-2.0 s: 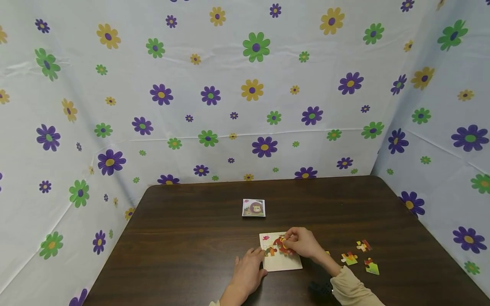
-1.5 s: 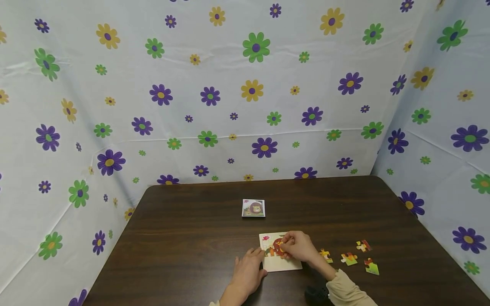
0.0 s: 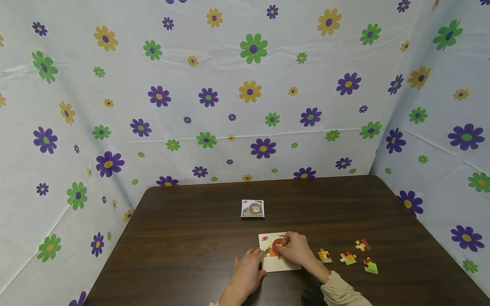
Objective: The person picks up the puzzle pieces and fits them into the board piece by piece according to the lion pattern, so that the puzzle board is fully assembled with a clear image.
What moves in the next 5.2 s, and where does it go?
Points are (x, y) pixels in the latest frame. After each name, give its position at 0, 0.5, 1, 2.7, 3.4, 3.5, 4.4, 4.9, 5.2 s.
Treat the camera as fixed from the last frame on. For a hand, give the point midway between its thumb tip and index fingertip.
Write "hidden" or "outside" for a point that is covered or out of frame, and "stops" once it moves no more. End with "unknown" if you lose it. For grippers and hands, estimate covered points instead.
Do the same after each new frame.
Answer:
yellow and red lion face puzzle piece: (362, 245) (362, 245) (362, 245) (362, 245) hidden hidden (355, 239) (338, 230) (322, 229)
right hand: (282, 251) (275, 249) (275, 251) (315, 234) unknown

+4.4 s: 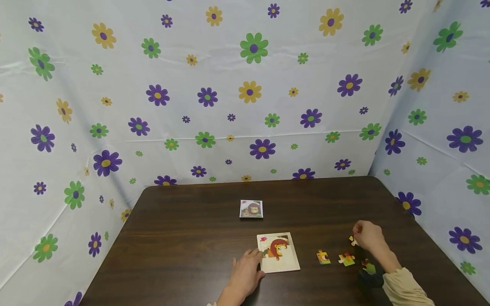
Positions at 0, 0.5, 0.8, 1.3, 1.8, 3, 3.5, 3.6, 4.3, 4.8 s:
yellow and red lion face puzzle piece: (354, 241) (337, 231) (321, 230) (291, 245) (285, 249) stops
right hand: (358, 237) (340, 228) (324, 230) (295, 245) (287, 250) (288, 250) (285, 252) (285, 252) (285, 252) (298, 241)

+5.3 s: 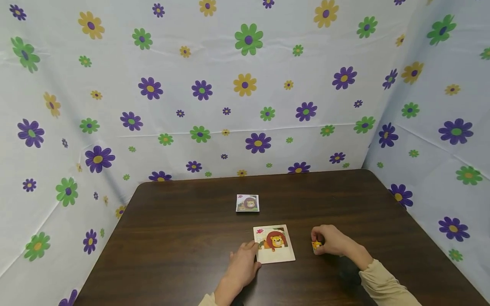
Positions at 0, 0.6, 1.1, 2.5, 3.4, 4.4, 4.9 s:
orange lion cub puzzle piece: (317, 246) (286, 238) (266, 252) stops
right hand: (315, 251) (285, 239) (265, 252) (264, 252) (263, 257) (261, 257) (265, 251)

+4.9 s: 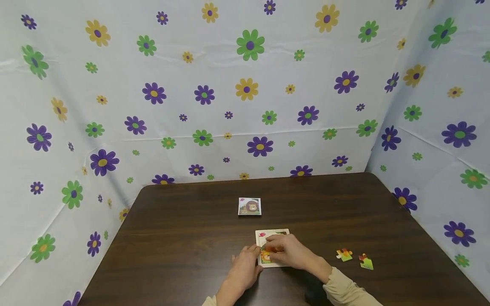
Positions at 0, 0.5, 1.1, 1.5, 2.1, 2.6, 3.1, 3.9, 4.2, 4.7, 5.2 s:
orange and green lion paws puzzle piece: (344, 254) (343, 254) (342, 254) (342, 251) (316, 240) (295, 242) (279, 254) (277, 258) stops
right hand: (267, 255) (308, 241) (340, 253) (342, 256) (319, 241) (296, 243) (277, 253) (277, 257) (277, 257) (275, 260) (275, 263)

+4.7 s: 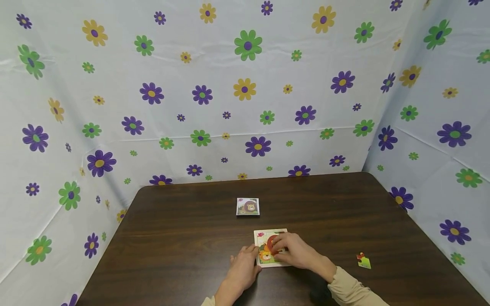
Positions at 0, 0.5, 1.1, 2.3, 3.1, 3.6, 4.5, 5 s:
green corner puzzle piece with red tip: (364, 261) (364, 261) (364, 261) (364, 261) (364, 261) (364, 261) (352, 254) (323, 243)
right hand: (273, 260) (273, 263) (273, 264) (307, 253) (343, 258) (363, 265) (353, 259) (322, 244)

